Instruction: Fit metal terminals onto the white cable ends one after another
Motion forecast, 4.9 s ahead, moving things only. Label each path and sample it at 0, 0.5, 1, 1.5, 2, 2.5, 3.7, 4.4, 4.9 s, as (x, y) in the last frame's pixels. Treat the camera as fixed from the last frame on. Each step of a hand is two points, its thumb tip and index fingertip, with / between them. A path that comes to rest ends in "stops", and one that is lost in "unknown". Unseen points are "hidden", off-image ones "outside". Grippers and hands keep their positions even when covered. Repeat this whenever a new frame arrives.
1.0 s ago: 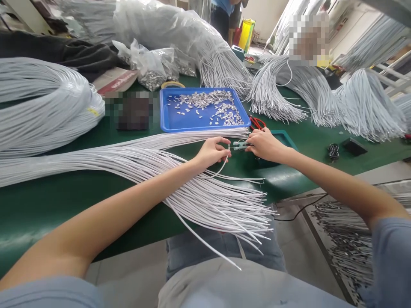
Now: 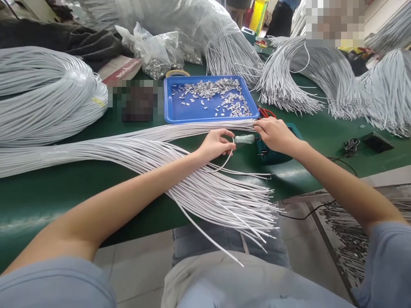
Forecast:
white cable: (227, 159) (238, 164) (221, 147) (205, 133) (206, 136) (210, 107) hidden hidden hidden
left hand: (236, 147)/(235, 139) (239, 164)/(243, 161) (223, 151)/(214, 160) (196, 132)/(197, 141) (199, 136)/(197, 141) (221, 112)/(213, 125) (244, 143)/(240, 148) (244, 143)/(240, 147) (246, 146)/(240, 148)
right hand: (255, 127)/(252, 130) (259, 121)/(248, 125) (229, 169)/(223, 175) (227, 173)/(220, 177) (227, 173)/(219, 177) (225, 171)/(218, 176) (238, 141)/(237, 127) (243, 135)/(241, 134) (240, 137)/(241, 127)

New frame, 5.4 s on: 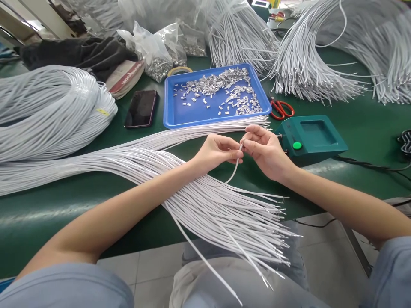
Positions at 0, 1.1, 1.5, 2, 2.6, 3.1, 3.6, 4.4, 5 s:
left hand: (250, 158)/(244, 153) (251, 160)/(245, 155) (249, 151)/(242, 149) (251, 155)/(245, 152) (249, 148)/(243, 149) (250, 152)/(242, 153) (250, 154)/(241, 152) (254, 157)/(244, 154) (250, 149)/(246, 151)
right hand: (243, 142)/(245, 130) (241, 145)/(243, 131) (246, 139)/(247, 128) (241, 143)/(242, 128) (245, 140)/(242, 127) (241, 144)/(235, 138) (243, 141)/(242, 134) (241, 146)/(249, 136) (242, 143)/(244, 124)

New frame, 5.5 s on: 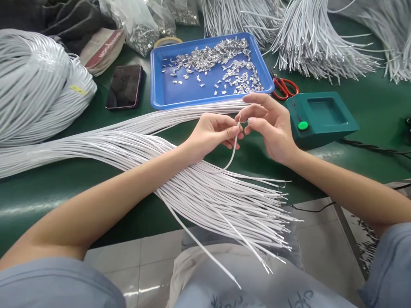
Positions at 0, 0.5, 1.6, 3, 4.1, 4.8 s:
pale green clothespin clip: hidden hidden hidden (258, 119) (245, 126) (252, 123)
left hand: (250, 130)/(242, 135) (253, 135)/(245, 137) (249, 130)/(247, 139) (239, 136)/(243, 123) (238, 133)/(236, 126) (242, 143)/(242, 124)
right hand: (245, 120)/(239, 104) (236, 126)/(243, 111) (247, 121)/(238, 111) (265, 122)/(263, 114) (256, 129)/(259, 131) (283, 92)/(268, 98)

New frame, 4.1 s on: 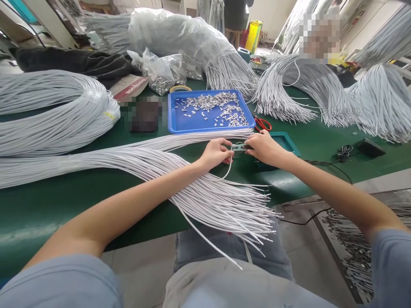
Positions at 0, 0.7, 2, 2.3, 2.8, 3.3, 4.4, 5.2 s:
white cable: (229, 169) (231, 168) (204, 131) (210, 122) hidden hidden hidden hidden
left hand: (234, 152)/(232, 147) (237, 159)/(236, 146) (197, 134)/(197, 140) (210, 123)/(205, 130) (257, 203)/(256, 202) (238, 143)/(233, 147) (242, 154)/(237, 152) (244, 155)/(235, 155)
right hand: (246, 150)/(248, 151) (261, 127)/(253, 130) (225, 176)/(217, 180) (225, 175)/(217, 180) (226, 172)/(217, 175) (235, 147)/(233, 145) (236, 145)/(238, 144) (236, 146)/(237, 137)

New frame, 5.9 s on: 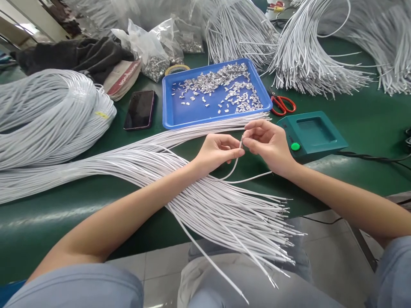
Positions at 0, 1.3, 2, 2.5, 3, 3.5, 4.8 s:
right hand: (242, 141)/(245, 131) (242, 144)/(244, 131) (248, 143)/(252, 138) (245, 144)/(253, 138) (244, 143)/(253, 141) (244, 143)/(248, 139) (245, 139)/(241, 145)

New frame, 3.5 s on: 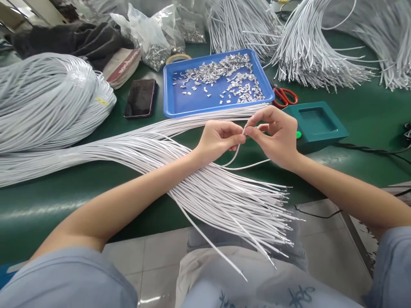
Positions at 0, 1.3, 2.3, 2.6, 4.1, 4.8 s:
white cable: (234, 157) (231, 154) (233, 155) (234, 155) (234, 154) (244, 179)
left hand: (257, 139)/(246, 139) (252, 134)/(243, 139) (241, 135)/(245, 124) (241, 136)/(240, 126) (239, 137)/(237, 128) (245, 180)/(250, 193)
right hand: (245, 128)/(250, 124) (246, 125)/(242, 131) (261, 127)/(257, 128) (260, 136)/(265, 130) (270, 106)/(261, 109) (230, 150)/(222, 156)

